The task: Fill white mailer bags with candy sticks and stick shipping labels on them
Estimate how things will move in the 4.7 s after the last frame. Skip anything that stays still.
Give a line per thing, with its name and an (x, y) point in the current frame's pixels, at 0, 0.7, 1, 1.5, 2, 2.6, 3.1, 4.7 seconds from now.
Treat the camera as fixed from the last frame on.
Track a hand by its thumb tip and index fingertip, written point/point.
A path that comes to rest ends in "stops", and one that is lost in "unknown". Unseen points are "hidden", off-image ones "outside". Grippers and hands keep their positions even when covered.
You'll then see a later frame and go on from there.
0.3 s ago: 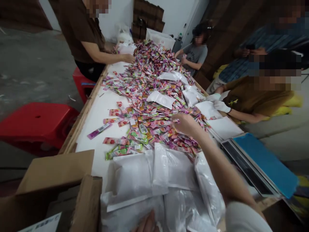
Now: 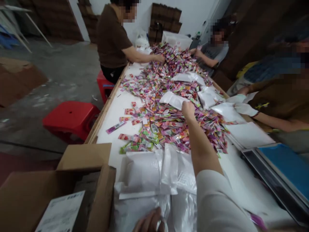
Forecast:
strip of shipping labels: (60, 213) (60, 213) (60, 213) (60, 213) (60, 213) outside outside outside
filled white mailer bag: (173, 100) (167, 93) (144, 152) (139, 154) stops
right hand: (184, 104)/(182, 103) (181, 100)/(180, 97) (172, 156)/(167, 151) (161, 183)/(157, 169) outside outside unknown

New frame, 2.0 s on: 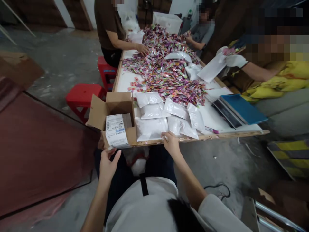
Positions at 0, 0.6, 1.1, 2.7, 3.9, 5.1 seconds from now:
strip of shipping labels: (116, 131) (114, 141) (133, 144) (123, 141) (124, 144) (123, 131)
filled white mailer bag: (176, 108) (176, 108) (176, 108) (176, 108) (164, 88) (159, 91)
shipping label: hidden hidden hidden (149, 89) (146, 96) (146, 96)
left hand: (119, 150)/(111, 148) (111, 147)/(111, 143) (134, 154)/(131, 148) (127, 140)/(124, 141) (129, 145)/(129, 147) (128, 134)/(124, 142)
right hand: (164, 137)/(160, 135) (140, 149)/(138, 146) (139, 139)/(140, 127) (145, 85)/(147, 81) (169, 97)/(163, 94) unknown

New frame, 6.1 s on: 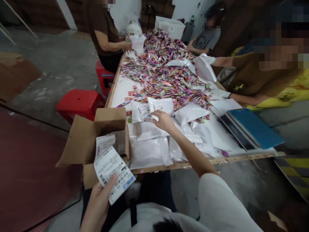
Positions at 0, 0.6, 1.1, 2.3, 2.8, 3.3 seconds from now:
strip of shipping labels: (114, 174) (115, 181) (117, 174) (105, 169) (112, 175) (112, 187)
filled white mailer bag: (192, 113) (197, 115) (157, 114) (143, 118) stops
left hand: (118, 176)/(117, 173) (122, 181)/(122, 178) (123, 178)/(125, 176) (114, 166)/(112, 164) (115, 166)/(115, 165) (116, 176)/(115, 174)
right hand: (154, 115)/(153, 110) (194, 115)/(198, 110) (150, 127)/(147, 128) unknown

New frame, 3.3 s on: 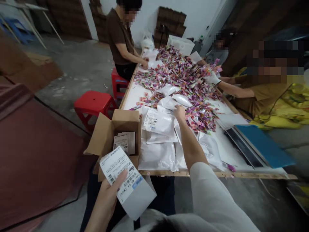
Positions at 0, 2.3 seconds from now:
strip of shipping labels: (125, 179) (128, 163)
filled white mailer bag: (168, 103) (165, 115)
filled white mailer bag: (182, 100) (181, 93)
left hand: (130, 169)/(127, 168) (130, 160)/(119, 174)
right hand: (176, 105)/(174, 103) (186, 100)/(187, 94)

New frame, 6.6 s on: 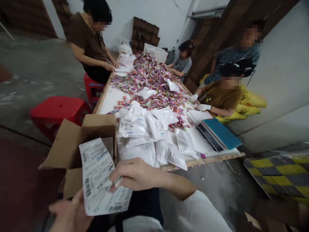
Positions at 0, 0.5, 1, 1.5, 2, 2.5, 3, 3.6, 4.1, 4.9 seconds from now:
strip of shipping labels: (102, 180) (96, 182) (98, 176) (99, 190) (98, 191) (98, 191) (98, 194) (97, 200) (94, 181) (99, 185)
filled white mailer bag: (138, 153) (138, 153) (138, 153) (138, 153) (136, 158) (154, 123) (138, 127) stops
shipping label: hidden (192, 123) (165, 117) (167, 120) (167, 123) (167, 123) (167, 123) (167, 123) hidden hidden
left hand: (106, 188)/(107, 189) (102, 179)/(91, 190) (111, 173)/(98, 185) (109, 184)/(91, 213) (107, 190)/(103, 198) (102, 189)/(104, 187) unknown
right hand: (113, 184)/(108, 186) (194, 111)/(186, 109) (159, 114)/(160, 108) (160, 121)/(160, 115) (143, 164)/(137, 153) (159, 134)/(154, 125) (137, 148)/(132, 135) (122, 208)/(109, 220) unknown

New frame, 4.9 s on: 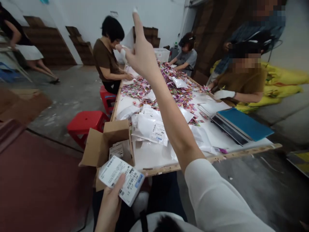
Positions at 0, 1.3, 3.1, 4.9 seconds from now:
right hand: (129, 46)/(137, 29) (162, 118)/(157, 112) unknown

